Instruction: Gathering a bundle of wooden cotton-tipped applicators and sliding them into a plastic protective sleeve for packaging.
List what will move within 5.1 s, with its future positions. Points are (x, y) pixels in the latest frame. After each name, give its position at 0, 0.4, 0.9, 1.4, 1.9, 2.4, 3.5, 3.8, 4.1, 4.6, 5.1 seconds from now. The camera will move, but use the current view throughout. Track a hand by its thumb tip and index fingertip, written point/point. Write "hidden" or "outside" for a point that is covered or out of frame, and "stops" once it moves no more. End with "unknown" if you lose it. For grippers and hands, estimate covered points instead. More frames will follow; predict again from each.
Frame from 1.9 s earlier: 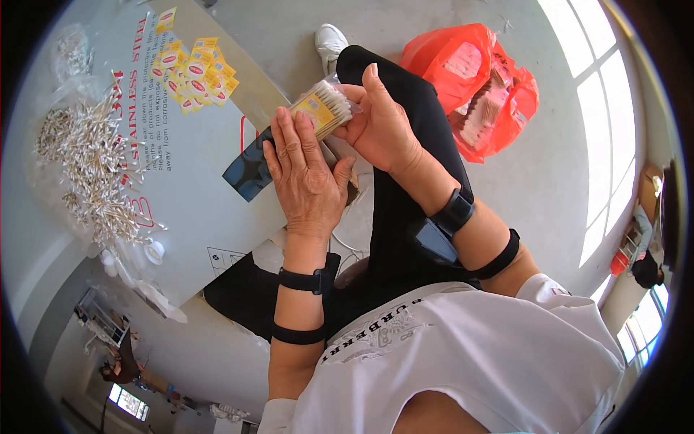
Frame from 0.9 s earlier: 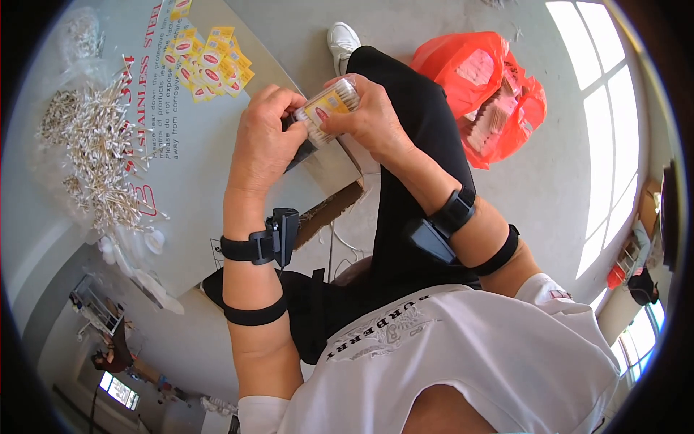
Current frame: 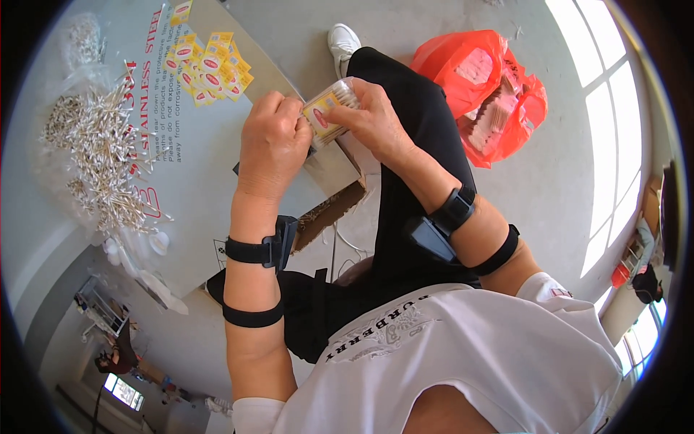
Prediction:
clear packet of cotton swabs with yellow label: (329, 112) (325, 111) (330, 110) (325, 114) (328, 112) (325, 116) (362, 116) (334, 171) (316, 187) (281, 194) (263, 192)
left hand: (296, 119)/(297, 105) (297, 130)/(292, 108) (340, 153)/(279, 125) (356, 149)/(287, 121) (353, 153)/(297, 119) (353, 151)/(291, 123) (326, 154)/(307, 115) (316, 196)/(308, 180) (298, 210)/(287, 212) (276, 199)/(267, 205) (261, 190)/(254, 192)
right hand: (323, 113)/(327, 106) (318, 120)/(323, 105) (354, 60)/(328, 86) (342, 64)/(315, 97) (324, 97)/(322, 102) (327, 78)/(329, 99) (354, 78)/(348, 94) (307, 136)/(313, 147) (280, 160)/(296, 171) (294, 195)/(282, 181) (270, 189)/(271, 188)

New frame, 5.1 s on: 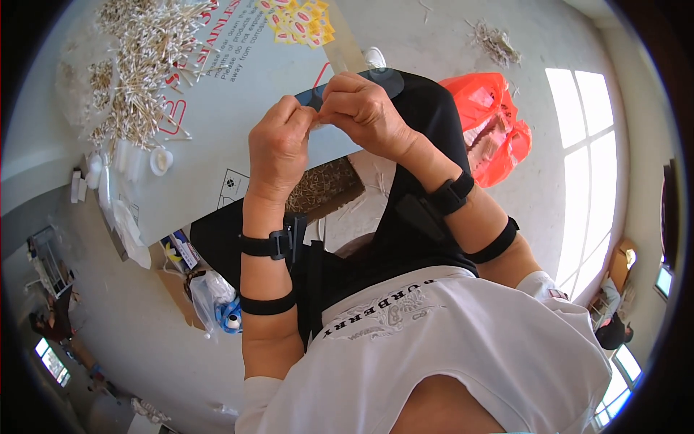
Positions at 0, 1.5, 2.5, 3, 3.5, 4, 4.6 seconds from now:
left hand: (313, 119)/(309, 116) (310, 125)/(304, 115) (309, 120)/(305, 118) (308, 116)/(307, 112) (280, 122)/(278, 122) (295, 119)/(291, 115) (291, 120)/(287, 117)
right hand: (324, 119)/(327, 116) (335, 111)/(333, 104) (331, 116)/(335, 109) (326, 114)/(332, 106) (326, 109)/(327, 105) (328, 110)/(330, 106) (321, 114)/(322, 103)

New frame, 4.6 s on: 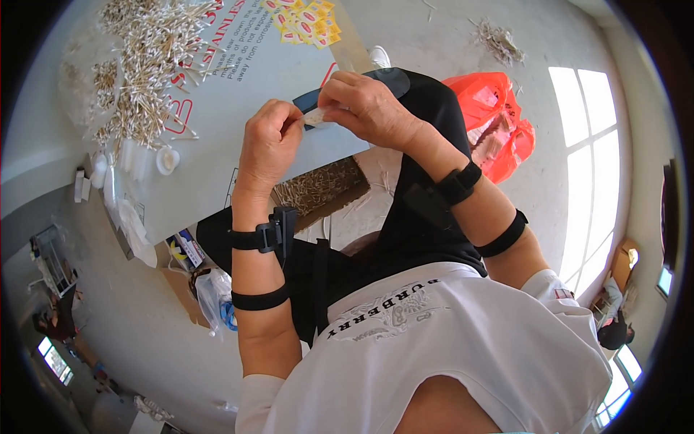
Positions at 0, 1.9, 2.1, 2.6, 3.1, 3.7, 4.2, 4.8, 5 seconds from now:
clear packet of cotton swabs with yellow label: (314, 116) (329, 114) (330, 113) (322, 114) (328, 116) (318, 115) stops
left hand: (298, 120)/(294, 117) (309, 120)/(306, 118) (308, 119)/(306, 116) (317, 121)/(315, 107) (318, 122)/(318, 114) (325, 121)/(316, 110) (324, 116)/(319, 114) (323, 117)/(319, 114) (313, 124)/(311, 114)
right hand: (328, 114)/(329, 103) (352, 107)/(356, 100) (357, 114)/(354, 99) (332, 123)/(328, 109) (337, 121)/(331, 109) (334, 120)/(330, 110) (325, 117)/(332, 114) (331, 115)/(332, 113) (338, 113)/(335, 110)

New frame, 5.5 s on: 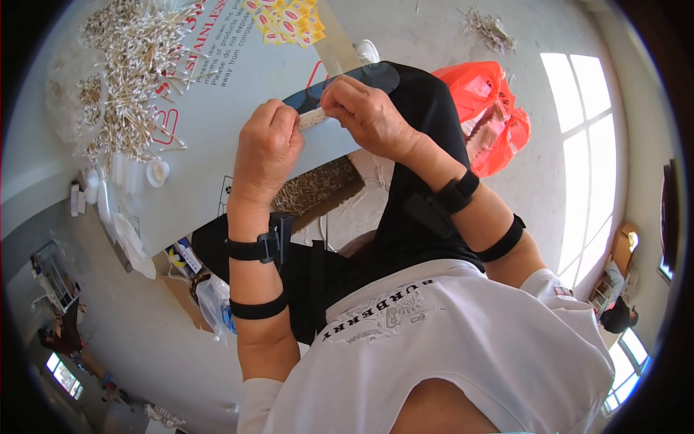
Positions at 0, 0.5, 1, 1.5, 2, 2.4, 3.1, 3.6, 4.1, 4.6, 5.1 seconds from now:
clear packet of cotton swabs with yellow label: (311, 118) (313, 117) (313, 118) (309, 118) (311, 118) (298, 117) (293, 154) (306, 147) (325, 144) (331, 135) (336, 133)
left hand: (289, 124)/(291, 123) (296, 122)/(293, 116) (295, 120)/(295, 115) (289, 124)/(290, 117) (286, 124)/(287, 121) (289, 122)/(287, 124) (270, 165)/(269, 164) (311, 150)/(304, 130) (330, 150)/(319, 139) (340, 140)/(331, 127) (343, 136)/(335, 125)
right hand: (330, 111)/(333, 107) (330, 110)/(334, 106) (330, 112)/(334, 107) (333, 109)/(339, 105) (333, 110)/(338, 106) (309, 122)/(318, 113) (341, 146)/(335, 119) (321, 154)/(316, 138) (338, 149)/(331, 136) (342, 138)/(339, 125) (346, 137)/(340, 125)

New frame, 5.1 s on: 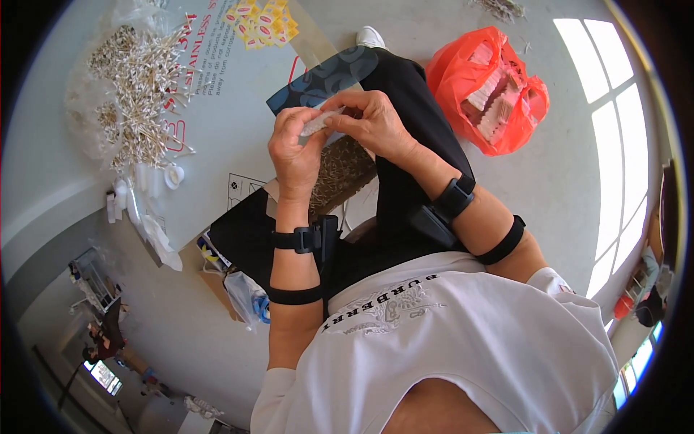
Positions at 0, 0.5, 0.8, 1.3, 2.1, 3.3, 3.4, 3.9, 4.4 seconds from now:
left hand: (328, 124)/(317, 114) (322, 127)/(313, 115) (312, 132)/(309, 117) (314, 126)/(315, 119) (309, 136)/(307, 123) (305, 134)/(305, 131) (303, 131)/(304, 129) (311, 133)/(308, 133) (321, 130)/(312, 134)

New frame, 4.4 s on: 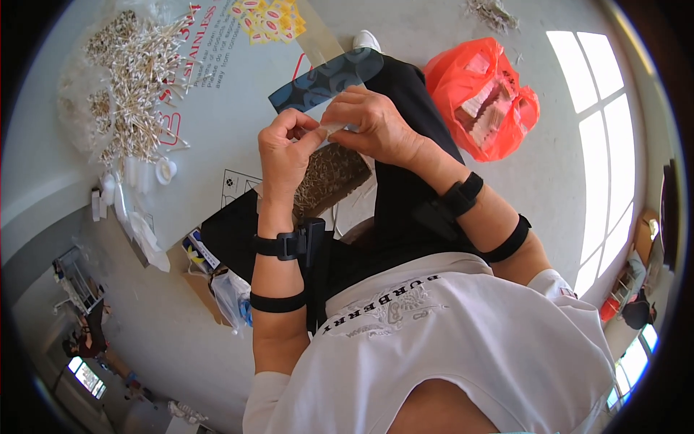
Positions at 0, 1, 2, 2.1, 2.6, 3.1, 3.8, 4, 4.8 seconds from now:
clear packet of cotton swabs with yellow label: (329, 129) (329, 130) (331, 129) (333, 131) (328, 131) (312, 180) (319, 212) (320, 204) (337, 186)
left hand: (324, 130)/(315, 133) (325, 138)/(318, 131) (328, 135)/(322, 124) (328, 136)/(322, 129) (322, 159)/(329, 147) (348, 197)/(300, 159) (348, 213)/(310, 200) (355, 215)/(315, 203) (357, 193)/(333, 184)
right hand: (337, 136)/(329, 122) (339, 135)/(333, 121) (343, 137)/(335, 120) (343, 136)/(335, 120) (340, 110)/(327, 118) (329, 185)/(313, 157) (347, 211)/(318, 194) (348, 200)/(330, 184) (344, 183)/(339, 166)

